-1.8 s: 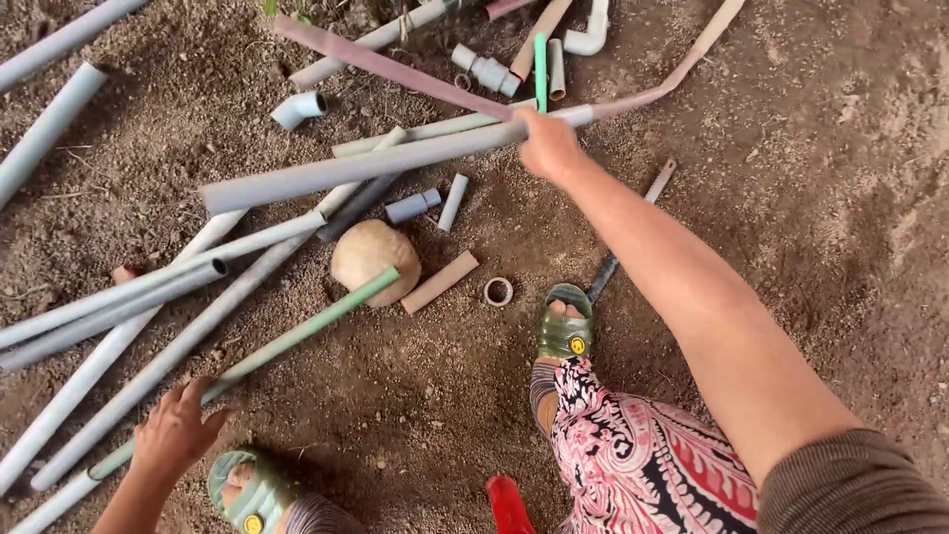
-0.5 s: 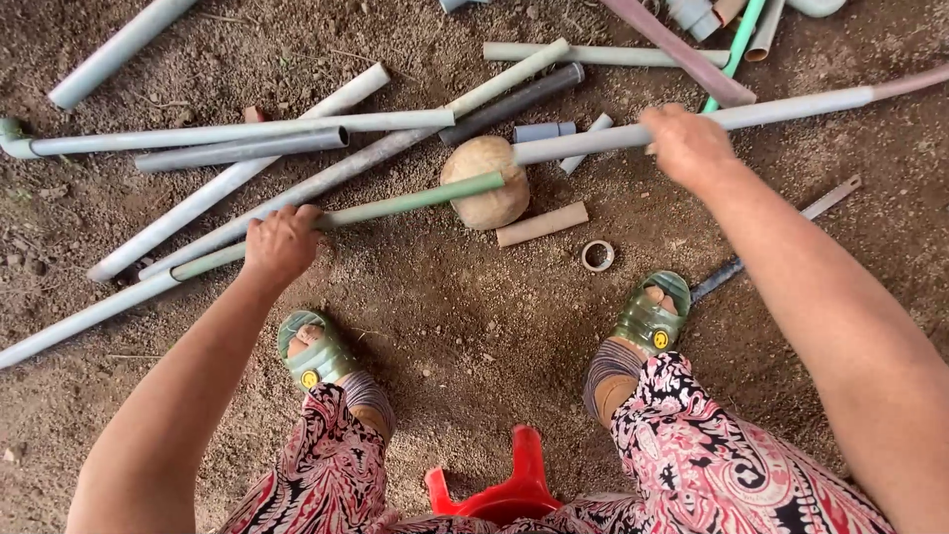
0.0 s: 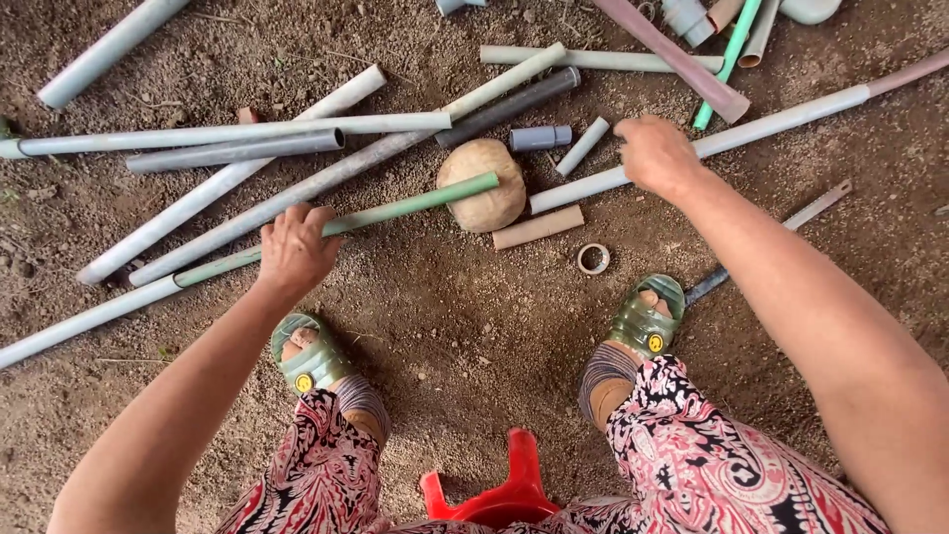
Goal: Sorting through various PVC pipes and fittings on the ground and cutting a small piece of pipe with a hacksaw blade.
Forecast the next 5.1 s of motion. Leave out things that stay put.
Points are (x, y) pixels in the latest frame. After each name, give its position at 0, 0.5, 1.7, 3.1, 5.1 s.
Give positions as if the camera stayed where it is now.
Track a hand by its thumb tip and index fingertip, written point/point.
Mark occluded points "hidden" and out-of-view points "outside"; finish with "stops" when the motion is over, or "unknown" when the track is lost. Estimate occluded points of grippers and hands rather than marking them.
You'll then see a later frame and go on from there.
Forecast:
green hose joined to pale blue pipe: (252, 254) (245, 263) (167, 287) stops
short dark gray pipe: (509, 107) (509, 107) (513, 269) (422, 281) (371, 289)
hacksaw blade with black handle: (771, 242) (771, 242) (771, 242) (771, 242) outside
left hand: (337, 237)/(331, 214) (362, 254)/(363, 217) (515, 292)/(521, 230) (469, 292)/(471, 258) (418, 279)/(399, 251)
right hand: (633, 152)/(616, 135) (578, 114)/(562, 81) (575, 277)/(569, 254) (629, 229)/(642, 226) outside

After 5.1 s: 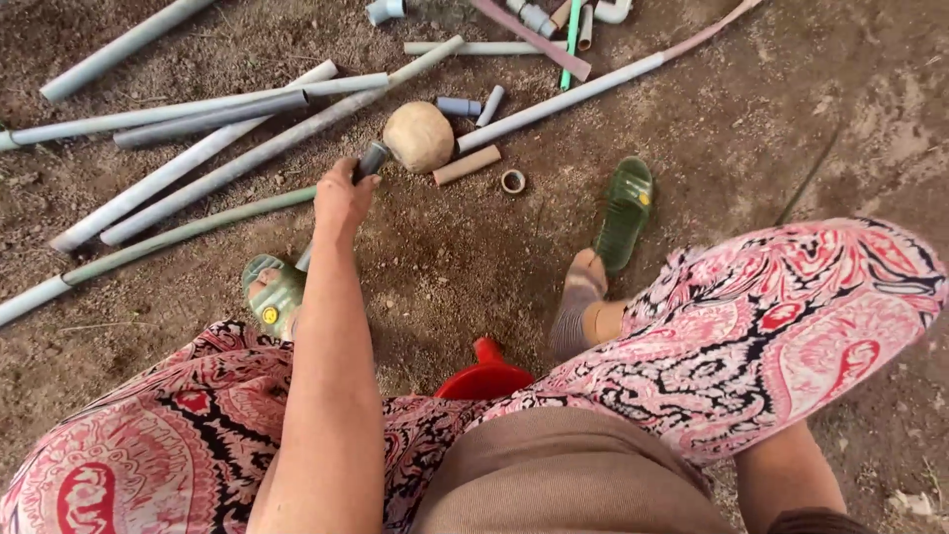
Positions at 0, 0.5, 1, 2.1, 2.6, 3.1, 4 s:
short dark gray pipe: (341, 206) (360, 213) (393, 194) (388, 164) stops
hacksaw blade with black handle: (801, 190) (697, 190) (551, 191) (473, 149) (434, 92) (465, 140) (443, 107)
left hand: (380, 183)/(362, 167) (394, 186)/(380, 174) (424, 171)/(409, 163) (417, 150)/(410, 151) stops
right hand: (934, 245)/outside (897, 243)/(918, 245) (556, 204)/(553, 189) (504, 200)/(497, 197) (466, 154)/(461, 149) (497, 194)/(492, 189) (474, 162)/(470, 157)

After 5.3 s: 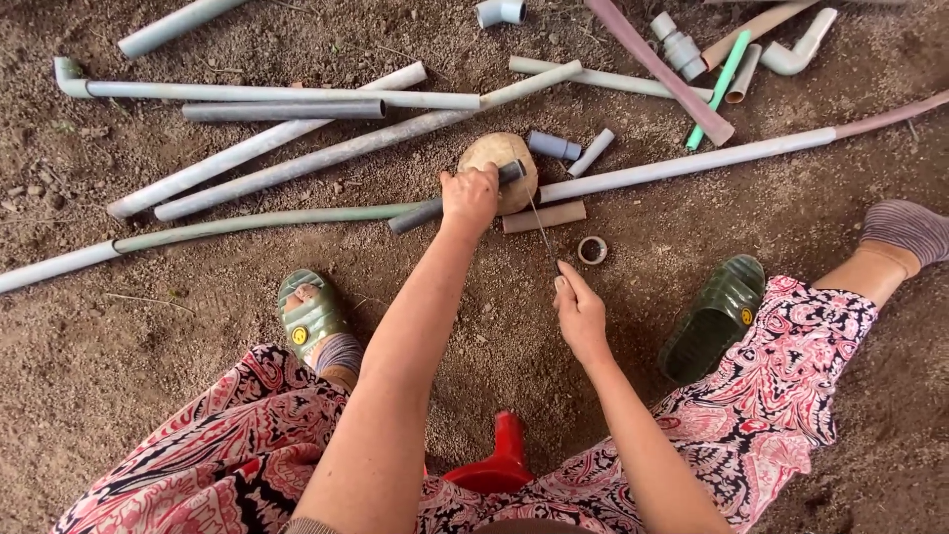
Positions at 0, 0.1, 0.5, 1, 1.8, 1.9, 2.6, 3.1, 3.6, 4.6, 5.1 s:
hacksaw blade with black handle: (541, 230) (540, 215) (523, 172) (523, 164) (518, 148) (517, 147) (516, 147) (541, 223) (517, 158) (540, 229) (518, 151)
right hand: (561, 275)/(558, 260) (559, 267)/(557, 251) (544, 230)/(541, 213) (541, 224)/(539, 207) (535, 203)/(535, 188) (536, 203)/(535, 187) (535, 204)/(534, 190) (563, 280)/(561, 264) (536, 212)/(533, 198) (558, 281)/(556, 262) (536, 208)/(533, 192)

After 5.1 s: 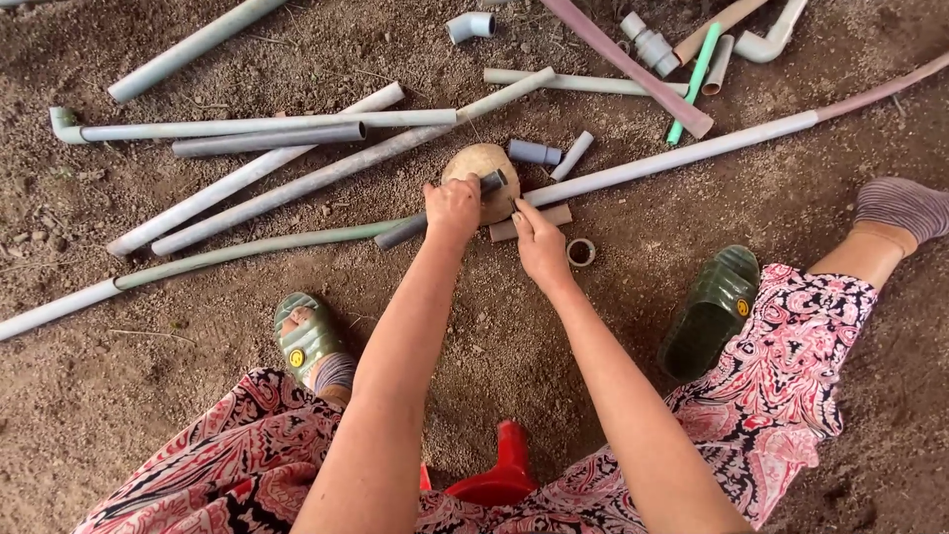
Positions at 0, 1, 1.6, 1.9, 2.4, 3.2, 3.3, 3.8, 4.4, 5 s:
short dark gray pipe: (440, 211) (442, 212) (442, 212) (440, 214) (443, 212) (443, 212) (444, 213) (373, 137) (341, 209) (317, 210)
hacksaw blade with black handle: (498, 163) (525, 231) (514, 206) (506, 195) (528, 235) (516, 216) (526, 237) (559, 216) (477, 256) (429, 247)
left hand: (469, 197)/(469, 197) (472, 195)/(472, 194) (472, 193)/(470, 196) (472, 197)/(468, 195) (472, 195)/(470, 196) (470, 195)/(469, 192) (470, 198)/(470, 193) (447, 141)/(434, 95) (415, 214)/(390, 193) (382, 213)/(352, 204)
right hand: (520, 217)/(517, 201) (548, 282)/(544, 268) (535, 259)/(532, 243) (531, 250)/(529, 232) (551, 286)/(549, 269) (538, 270)/(536, 254) (552, 289)/(549, 276) (575, 322)/(562, 300) (525, 372)/(515, 330) (476, 365)/(471, 325)

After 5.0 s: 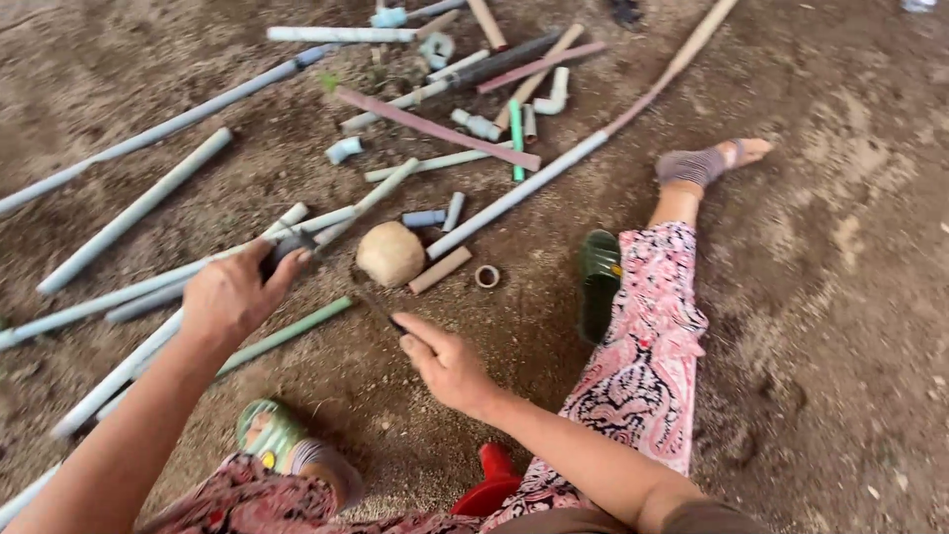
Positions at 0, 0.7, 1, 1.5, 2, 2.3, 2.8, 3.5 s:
short dark gray pipe: (249, 276) (262, 288) (267, 288) (267, 287) (264, 292) (269, 293) stops
hacksaw blade with black handle: (338, 270) (352, 275) (375, 258) (376, 293) (379, 292) (359, 281) (363, 284) (342, 261)
left hand: (298, 261)/(276, 269) (314, 271)/(294, 281) (320, 265)/(299, 267) (323, 259)/(298, 272) (322, 265)/(298, 286) (329, 271)/(303, 288) (333, 278)/(307, 295) (326, 266)/(305, 287)
right hand: (402, 345)/(390, 320) (413, 330)/(399, 309) (445, 334)/(429, 312) (448, 351)/(433, 333) (444, 355)/(430, 337) (425, 341)/(411, 323) (428, 342)/(414, 326) (416, 330)/(401, 311)

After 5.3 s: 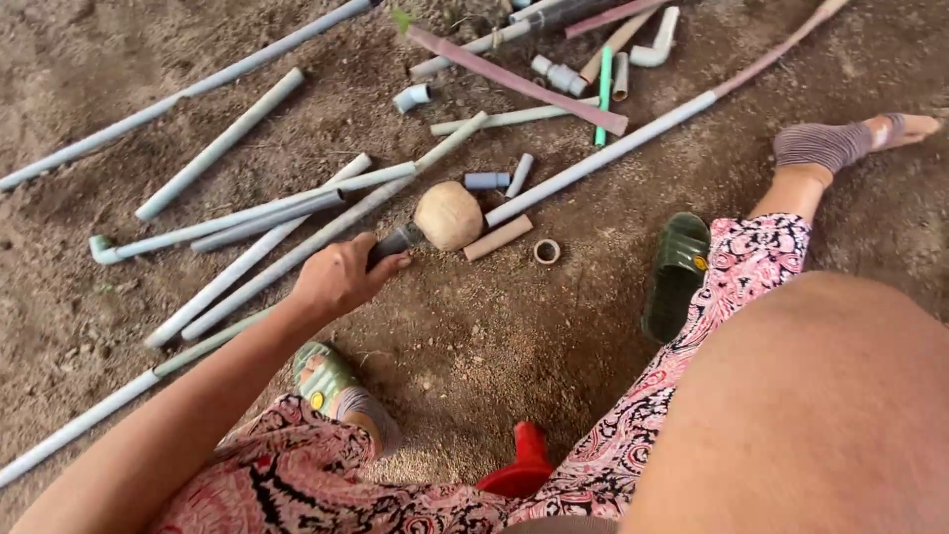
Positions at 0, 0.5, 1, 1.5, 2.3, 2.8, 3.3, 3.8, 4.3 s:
short dark gray pipe: (353, 264) (347, 275) (342, 258) (328, 255) (327, 261) (326, 299) (427, 248) stops
hacksaw blade with black handle: hidden hidden outside (447, 257) (418, 249) (508, 247) (513, 233) (492, 232) (474, 205)
left hand: (405, 266)/(375, 263) (401, 270)/(374, 272) (395, 249)/(374, 240) (376, 239)/(356, 236) (381, 240)/(363, 245) (387, 296)/(368, 278) (471, 238)/(446, 230) (472, 248)/(440, 224) (472, 248)/(441, 225)

